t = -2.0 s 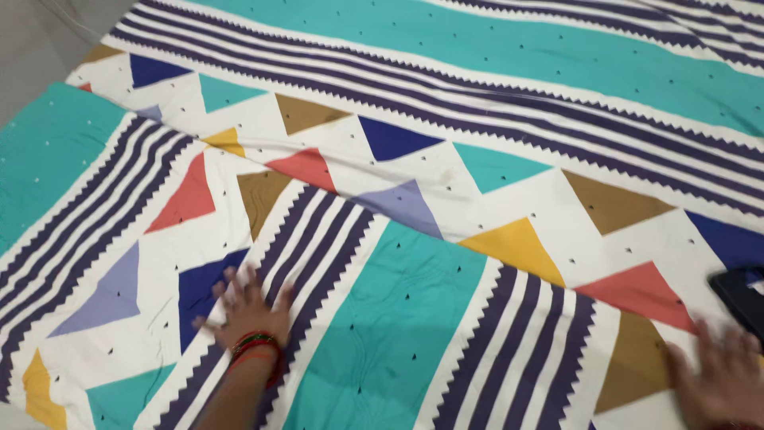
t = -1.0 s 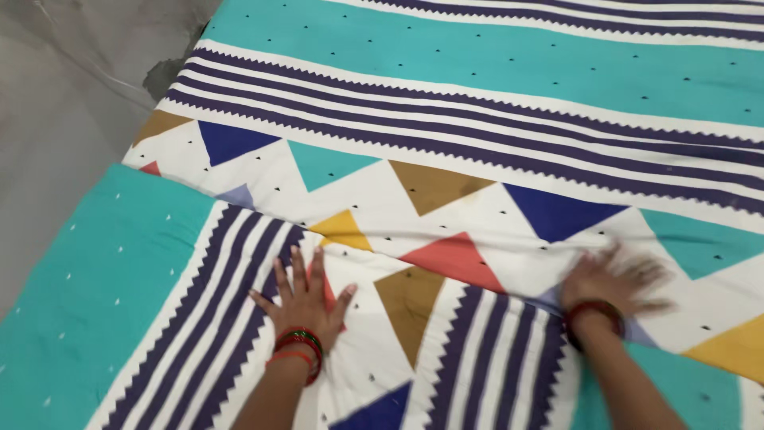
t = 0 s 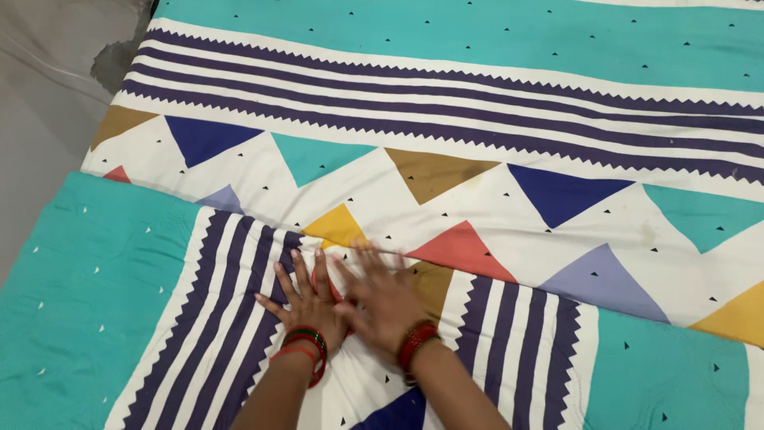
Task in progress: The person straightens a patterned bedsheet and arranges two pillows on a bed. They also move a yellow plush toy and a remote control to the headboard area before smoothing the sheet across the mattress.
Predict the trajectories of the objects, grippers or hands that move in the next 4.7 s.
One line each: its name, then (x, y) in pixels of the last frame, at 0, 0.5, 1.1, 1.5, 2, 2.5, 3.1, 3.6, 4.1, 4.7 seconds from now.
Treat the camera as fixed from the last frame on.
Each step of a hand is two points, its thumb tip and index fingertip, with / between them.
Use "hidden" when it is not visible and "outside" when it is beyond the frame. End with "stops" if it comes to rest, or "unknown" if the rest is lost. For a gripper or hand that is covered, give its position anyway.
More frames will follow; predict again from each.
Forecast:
folded patterned quilt: (358, 340) (355, 355) (326, 374) (304, 381) (297, 363) (265, 350) (258, 327) (246, 296) (235, 330) (267, 378)
left hand: (355, 296)/(317, 252) (353, 292)/(310, 255) (326, 301)/(311, 252) (150, 291)/(124, 255) (313, 391)/(327, 340) (73, 263)/(32, 246) (122, 265)/(56, 242) (129, 268)/(60, 245) (121, 269)/(52, 245) (55, 278)/(59, 255)
right hand: (365, 302)/(364, 265) (389, 313)/(422, 273) (427, 348)/(482, 331) (177, 375)/(181, 322) (397, 318)/(445, 296) (355, 284)/(408, 272) (293, 233)/(322, 211) (125, 184)/(148, 145) (225, 241)/(248, 204) outside

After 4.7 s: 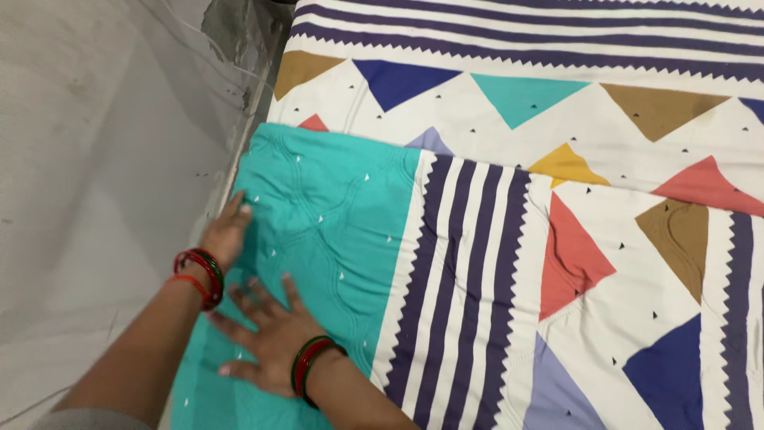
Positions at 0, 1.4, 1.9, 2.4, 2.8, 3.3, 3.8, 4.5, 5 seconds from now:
folded patterned quilt: (477, 299) (527, 374) (470, 370) (393, 406) (395, 390) (373, 406) outside hidden hidden
left hand: (251, 206)/(240, 187) (393, 381)/(352, 343) (339, 345)/(310, 305) (188, 394)/(198, 410) (197, 409)/outside outside (248, 388)/(217, 348) (281, 288)/(307, 274) unknown
right hand: (242, 353)/(238, 297) (598, 389)/(638, 354) (478, 330)/(524, 295) outside/(207, 409) outside outside outside/(266, 382) outside/(548, 375) unknown

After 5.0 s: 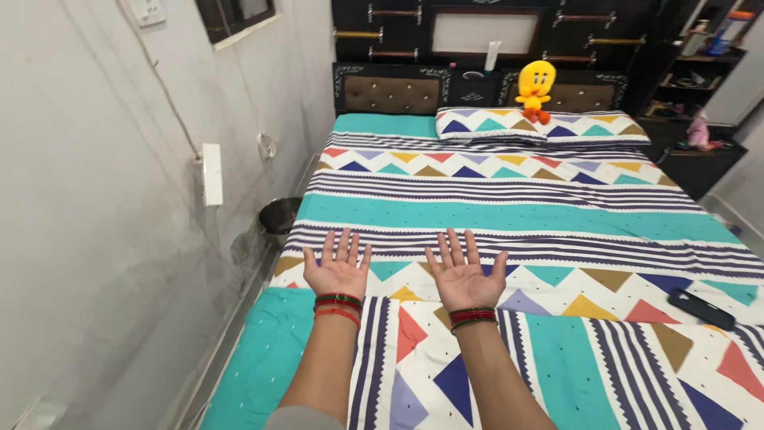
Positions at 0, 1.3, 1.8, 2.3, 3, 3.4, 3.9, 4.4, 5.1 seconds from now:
left hand: (301, 250)/(330, 231) (355, 216)/(387, 194) (363, 226)/(395, 206) (363, 226)/(396, 208) (364, 228)/(397, 210) stops
right hand: (507, 253)/(465, 231) (522, 245)/(479, 219) (525, 239)/(480, 213) stops

